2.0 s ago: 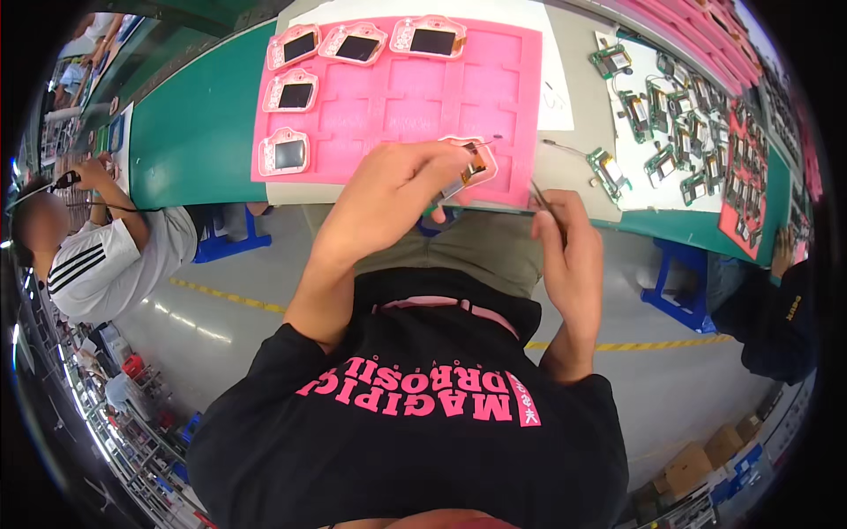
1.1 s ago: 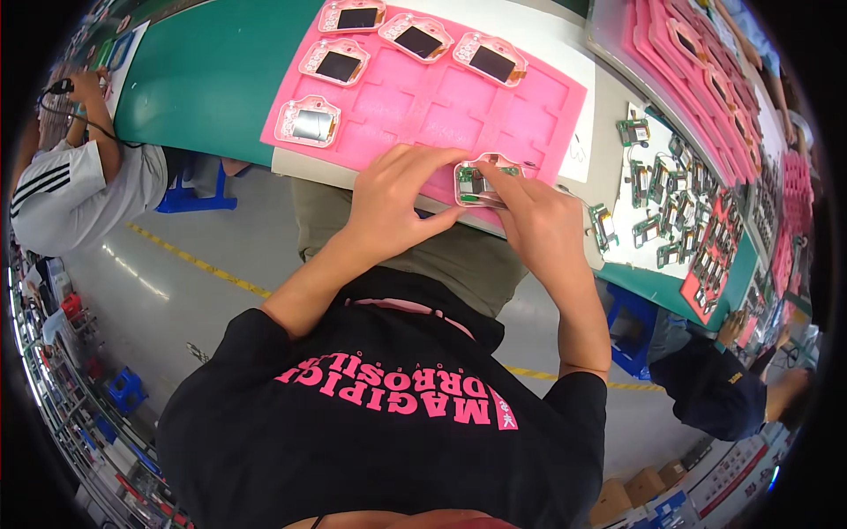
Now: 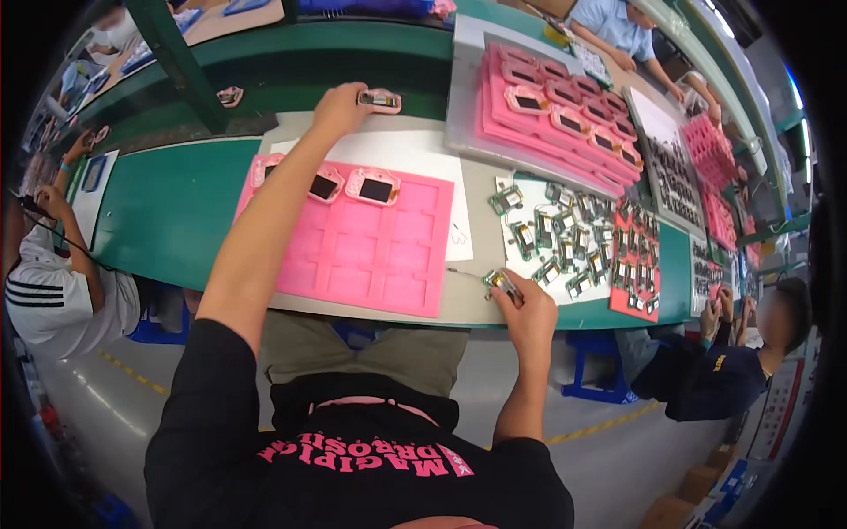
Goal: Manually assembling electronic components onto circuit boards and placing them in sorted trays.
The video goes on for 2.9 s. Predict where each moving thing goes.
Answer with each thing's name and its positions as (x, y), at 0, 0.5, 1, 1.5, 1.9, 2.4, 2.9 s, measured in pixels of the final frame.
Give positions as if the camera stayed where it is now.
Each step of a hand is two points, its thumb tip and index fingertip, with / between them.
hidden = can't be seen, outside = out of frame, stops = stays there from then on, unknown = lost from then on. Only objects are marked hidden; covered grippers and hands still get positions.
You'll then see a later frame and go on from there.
metal tweezers: hidden hidden (479, 274) (463, 291) (451, 303) (435, 319) (405, 320)
pink casing with screen: (379, 101) (360, 93) (360, 93) (360, 93) (360, 93) hidden hidden
green circuit board: (379, 98) (360, 92) (360, 92) (360, 92) (360, 92) hidden hidden
pink casing with screen: (373, 188) (373, 188) (373, 188) (373, 188) (367, 224) (379, 274) (379, 274)
green circuit board: (502, 283) (501, 286) (458, 274) (329, 292) (337, 309) (373, 270) (373, 260)
left hand: (366, 105)/(363, 85) (379, 142)/(376, 117) (394, 186)/(385, 159) (327, 279)/(344, 287) (341, 293)/(349, 313) (383, 278)/(377, 273) (387, 276)/(381, 263)
right hand: (497, 295)/(509, 274) (503, 289)/(507, 287) (465, 276)/(466, 272) (398, 245)/(397, 217) (405, 246)/(402, 236) (438, 309)/(426, 308) (404, 308)/(394, 312)

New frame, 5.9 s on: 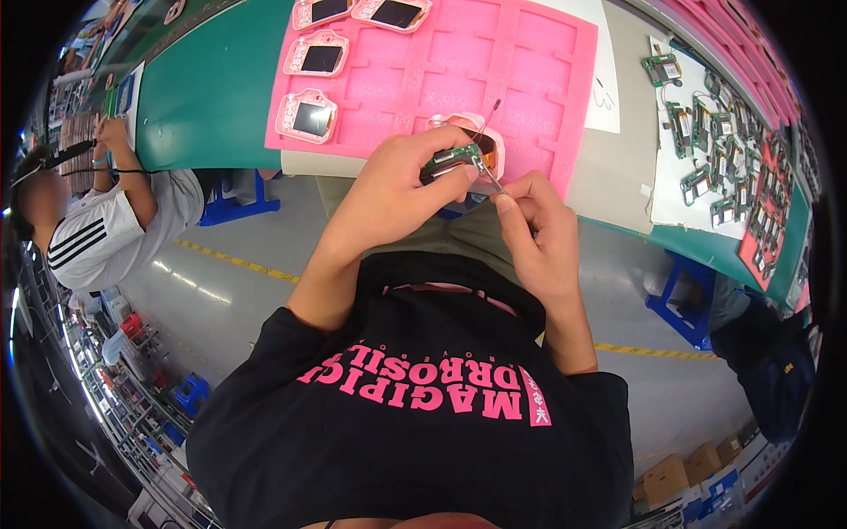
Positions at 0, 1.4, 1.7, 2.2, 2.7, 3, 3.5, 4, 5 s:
metal tweezers: (498, 185) (516, 165) (507, 154) (560, 153) hidden hidden hidden hidden (524, 219)
pink casing with screen: (476, 145) (481, 138) (470, 147) (478, 135) outside outside outside outside hidden
green circuit board: (451, 161) (479, 162) (474, 149) (479, 137) outside outside outside outside hidden
pink casing with screen: (393, 12) (393, 12) (393, 12) (393, 12) (393, 12) (393, 12) (393, 12) (394, 24) (498, 128)
green circuit board: (696, 185) (696, 185) (696, 185) (696, 185) (689, 166) (695, 173) (441, 172) (313, 217) (486, 120)
left hand: (466, 178)/(475, 159) (454, 144)/(478, 129) (446, 158)/(454, 105) (454, 171)/(447, 108) outside outside (436, 157)/(462, 134) (316, 187)/(336, 180) (487, 135)/(489, 122)
right hand: (499, 207)/(503, 209) (506, 178)/(502, 149) (501, 169)/(497, 137) (533, 159)/(541, 117) (673, 158)/(689, 156) (678, 171)/(690, 164) (479, 210)/(505, 161) (452, 54)/(454, 39) (527, 204)/(509, 206)

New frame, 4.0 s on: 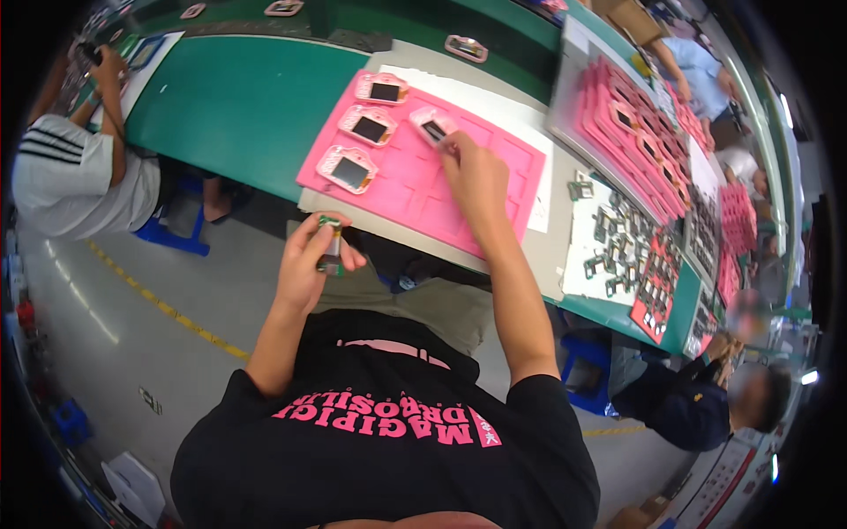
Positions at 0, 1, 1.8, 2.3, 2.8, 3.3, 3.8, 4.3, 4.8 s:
metal tweezers: hidden (479, 281) (456, 264) (456, 253) stops
pink casing with screen: (434, 128) (497, 210) stops
green circuit board: (330, 246) (475, 208) (464, 200) (465, 202) (445, 216) stops
left hand: (329, 226)/(346, 225) (463, 221)/(466, 212) (456, 221)/(463, 205) (456, 224)/(461, 206) (441, 234)/(446, 222) stops
right hand: (450, 160)/(453, 150) (482, 271)/(469, 272) (460, 255)/(446, 258) (458, 255)/(447, 256) (455, 263)/(453, 264) stops

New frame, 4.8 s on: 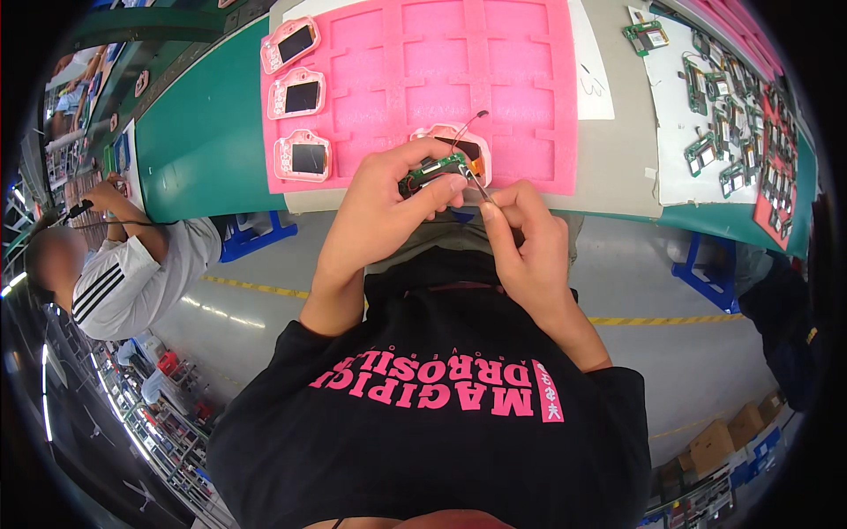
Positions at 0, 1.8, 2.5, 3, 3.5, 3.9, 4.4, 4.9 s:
metal tweezers: (479, 189) (503, 206) (489, 151) (537, 144) hidden hidden hidden hidden
pink casing with screen: (466, 152) (484, 148) (471, 148) (477, 141) outside outside outside outside
green circuit board: (433, 173) (457, 192) (463, 153) (473, 142) outside outside outside outside
pink casing with screen: (303, 157) (303, 157) (303, 157) (303, 157) (303, 157) (303, 157) (309, 150) (380, 171)
green circuit board: (646, 37) (646, 37) (646, 37) (646, 37) (646, 37) (661, 57) (562, 101) (545, 170)
left hand: (457, 185)/(461, 162) (440, 134)/(487, 137) (453, 167)/(465, 105) (463, 175)/(447, 117) outside outside (348, 158)/(343, 152) (441, 194)/(434, 173)
right hand: (487, 214)/(492, 214) (494, 215)/(490, 185) (494, 171)/(494, 136) (514, 146)/(518, 117) (646, 75)/(664, 67) (631, 66)/(657, 50) (544, 115)/(556, 74) (522, 188)/(541, 116)

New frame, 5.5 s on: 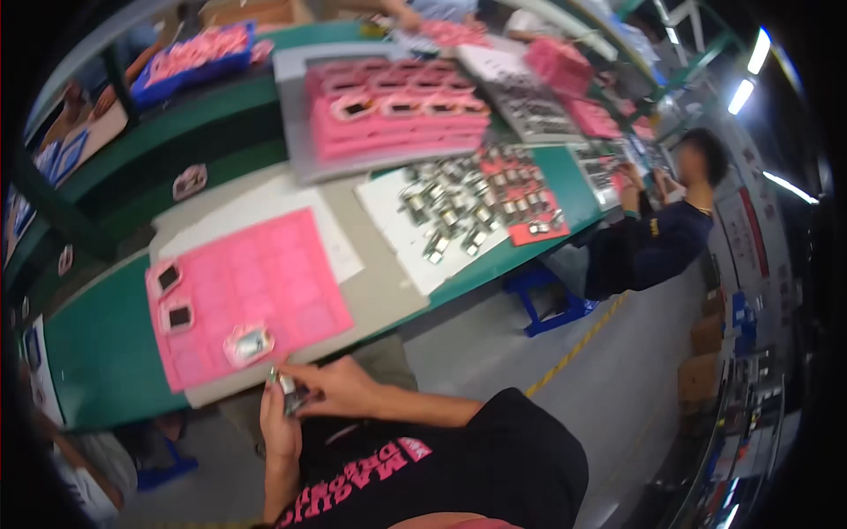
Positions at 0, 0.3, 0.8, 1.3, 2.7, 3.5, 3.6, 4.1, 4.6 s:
metal tweezers: hidden (316, 403) (332, 366) (307, 354) (276, 353) (280, 355) (281, 355) (297, 354) hidden
green circuit board: (287, 390) (279, 385) (237, 354) (249, 325) (216, 346) (227, 352) (228, 352) (230, 345) (257, 345)
left hand: (274, 382)/(287, 360) (282, 378)/(293, 355) (253, 350)/(265, 332) (269, 341)/(265, 324) (240, 357)/(237, 338) (258, 357)/(258, 347) (259, 357)/(260, 347) (272, 348)/(271, 340) (257, 313)/(273, 323)
right hand: (306, 410)/(282, 367) (307, 407)/(284, 365) (304, 384)/(291, 342) (307, 355)/(302, 367) (280, 361)/(273, 373) (290, 369)/(280, 359) (290, 370)/(281, 359) (303, 367)/(296, 359) (300, 345)/(276, 323)

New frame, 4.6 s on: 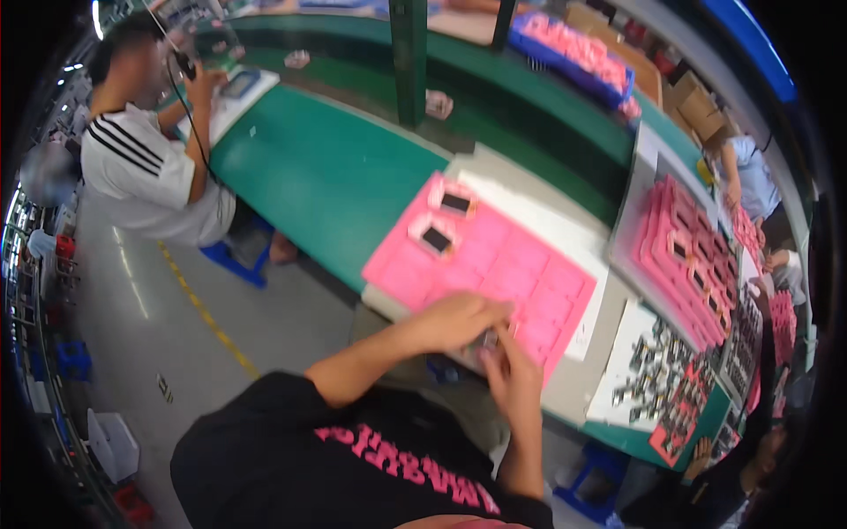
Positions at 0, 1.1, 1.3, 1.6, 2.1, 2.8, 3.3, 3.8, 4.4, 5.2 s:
metal tweezers: hidden (511, 329) (507, 312) hidden hidden hidden (591, 422) (492, 411) (500, 407) (510, 402)
pink casing with screen: (500, 331) (488, 324) (483, 313) (492, 327) (552, 154) (590, 221) (590, 221) (590, 221) (590, 221) hidden
green circuit board: (487, 339) (490, 324) (485, 313) (496, 327) (552, 150) (590, 218) (590, 218) (590, 218) (590, 218) hidden
pink casing with screen: (435, 238) (435, 238) (435, 238) (435, 238) (435, 238) (458, 241) (470, 283) (495, 332) stops
green circuit board: (622, 393) (622, 393) (622, 393) (622, 393) (622, 393) (623, 411) (599, 405) (510, 393) (459, 354) (492, 328)
left hand: (504, 314)/(495, 326) (477, 334)/(492, 299) (484, 330)/(490, 298) (487, 332)/(491, 295) (531, 156)/(530, 138) (439, 246)/(459, 230) (451, 303)/(460, 298) (467, 408)/(488, 375) (467, 351)/(473, 351) (497, 344)/(492, 344)
right hand: (491, 358)/(497, 328) (502, 342)/(508, 318) (503, 334)/(519, 305) (552, 318)/(564, 299) (547, 348)/(551, 351) (609, 411)/(622, 412) (582, 414)/(590, 413) (476, 408)/(494, 401) (499, 375)/(496, 364) (513, 398)/(502, 389)

